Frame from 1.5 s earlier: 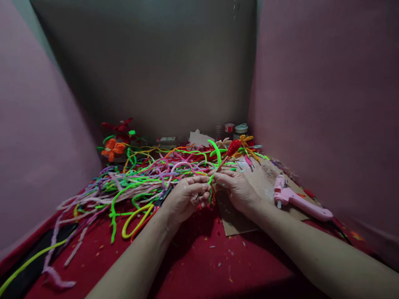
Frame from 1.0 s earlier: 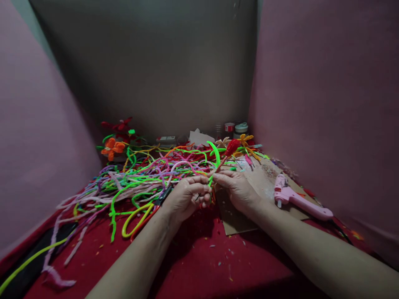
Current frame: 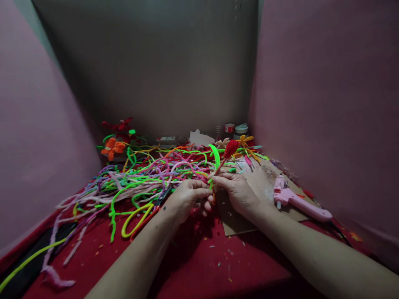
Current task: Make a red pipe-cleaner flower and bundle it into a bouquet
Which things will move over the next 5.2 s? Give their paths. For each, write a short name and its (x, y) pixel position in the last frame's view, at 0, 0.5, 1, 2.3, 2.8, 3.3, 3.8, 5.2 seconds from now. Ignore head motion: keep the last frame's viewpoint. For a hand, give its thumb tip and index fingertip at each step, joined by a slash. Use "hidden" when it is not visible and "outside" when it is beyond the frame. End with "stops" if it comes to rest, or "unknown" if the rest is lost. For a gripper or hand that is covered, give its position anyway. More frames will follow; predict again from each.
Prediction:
left hand: (214, 193)/(211, 197) (216, 190)/(213, 187) (213, 188)/(215, 188) (214, 179)/(209, 188) (212, 180)/(210, 188) (208, 184)/(210, 189) (212, 180)/(211, 188) (209, 190)/(214, 193)
right hand: (214, 178)/(215, 185) (215, 177)/(214, 180) (214, 179)/(214, 184) (212, 181)/(211, 178) (211, 183)/(210, 181) (211, 180)/(209, 181) (211, 181)/(209, 178) (207, 187)/(210, 182)

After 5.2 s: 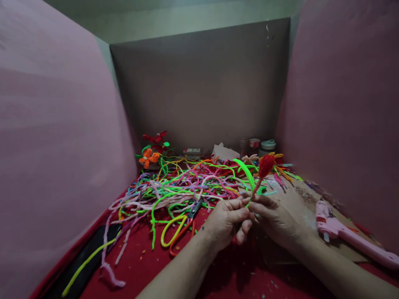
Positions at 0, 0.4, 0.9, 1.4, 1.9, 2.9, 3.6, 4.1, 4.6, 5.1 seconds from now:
red pipe-cleaner flower with green leaf: (257, 184) (250, 173) (251, 181) (253, 178) (253, 179) (252, 178) (253, 179) (252, 179) stops
left hand: (252, 210)/(256, 214) (239, 196)/(242, 199) (235, 203)/(239, 208) (242, 208)/(244, 204) (244, 208)/(243, 205) (248, 212)/(245, 209) (248, 208)/(244, 208) (248, 211)/(245, 209) (240, 203)/(243, 206) (244, 200)/(240, 207)
right hand: (250, 206)/(251, 201) (243, 190)/(241, 188) (240, 197)/(240, 199) (245, 194)/(243, 193) (246, 195)/(245, 193) (246, 196)/(249, 200) (248, 195)/(246, 198) (246, 196)/(246, 196) (244, 198)/(243, 198) (243, 200)/(241, 196)

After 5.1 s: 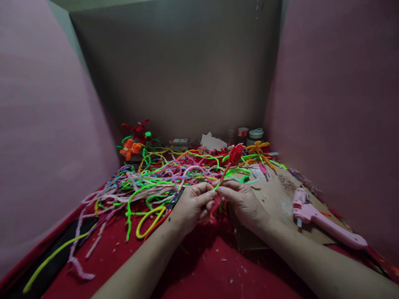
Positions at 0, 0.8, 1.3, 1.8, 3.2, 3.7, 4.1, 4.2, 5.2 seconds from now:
right hand: (218, 190)/(216, 187) (220, 189)/(220, 191) (218, 189)/(217, 194) (219, 190)/(218, 188) (220, 190)/(216, 190) (219, 191)/(212, 184) (217, 191)/(216, 193) (218, 190)/(217, 192) (220, 191)/(221, 200)

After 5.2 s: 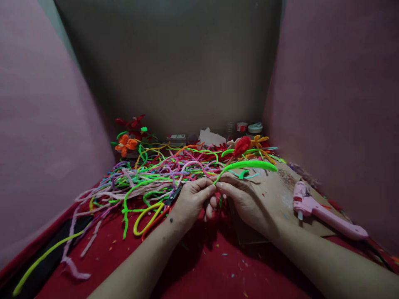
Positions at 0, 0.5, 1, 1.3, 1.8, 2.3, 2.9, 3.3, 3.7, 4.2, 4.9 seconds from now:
left hand: (217, 186)/(217, 195) (217, 187)/(219, 196) (219, 191)/(221, 193) (213, 190)/(218, 193) (219, 187)/(219, 196) (220, 193)/(222, 200) (218, 193)/(219, 201) (215, 196)/(220, 203) (217, 193)/(216, 194) (218, 187)/(217, 192) (218, 187)/(218, 195)
right hand: (220, 185)/(221, 195) (217, 185)/(212, 184) (219, 185)/(217, 184) (217, 185)/(215, 184) (216, 183)/(208, 184) (219, 182)/(219, 189) (219, 183)/(219, 190) (218, 183)/(219, 192) (218, 183)/(218, 188) stops

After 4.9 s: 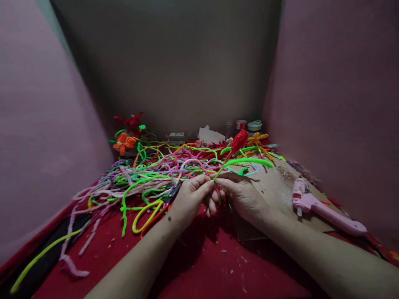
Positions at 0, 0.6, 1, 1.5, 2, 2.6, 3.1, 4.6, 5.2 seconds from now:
red pipe-cleaner flower with green leaf: (228, 159) (227, 158) (220, 155) (222, 164) (232, 174) (227, 174) (226, 176) (231, 175) (230, 179)
red and yellow scissors: (165, 203) (165, 203) (165, 203) (165, 203) (165, 203) (167, 204) (173, 228) (181, 218) (161, 204)
right hand: (216, 181)/(215, 186) (216, 179)/(210, 184) (216, 184)/(215, 187) (213, 193)/(216, 197) (219, 185)/(219, 189) (220, 193)/(220, 194) (223, 193)/(217, 193) (228, 190)/(223, 194) (228, 199)/(221, 204)

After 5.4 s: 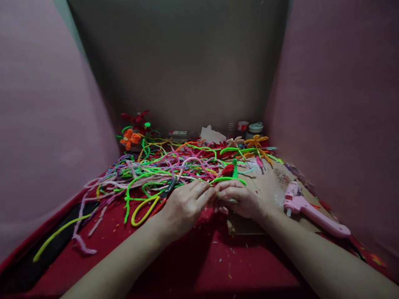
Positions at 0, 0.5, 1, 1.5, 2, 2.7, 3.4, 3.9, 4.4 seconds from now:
red pipe-cleaner flower with green leaf: (226, 177) (223, 177) (225, 177) (222, 177) (224, 177) (201, 153) (198, 158) (201, 168) (203, 169)
left hand: (209, 199)/(217, 195) (209, 193)/(210, 191) (213, 194)/(215, 199) (214, 195)/(211, 196) (208, 186)/(208, 191) (207, 172)/(203, 181) (210, 183)/(207, 175) (199, 173)/(193, 170) (198, 177)/(194, 173)
right hand: (221, 198)/(217, 201) (222, 199)/(213, 197) (221, 201)/(219, 205) (228, 190)/(224, 190) (221, 211)/(222, 208) (199, 185)/(202, 196) (203, 192)/(205, 196) (203, 209)/(201, 209) (202, 195)/(201, 203)

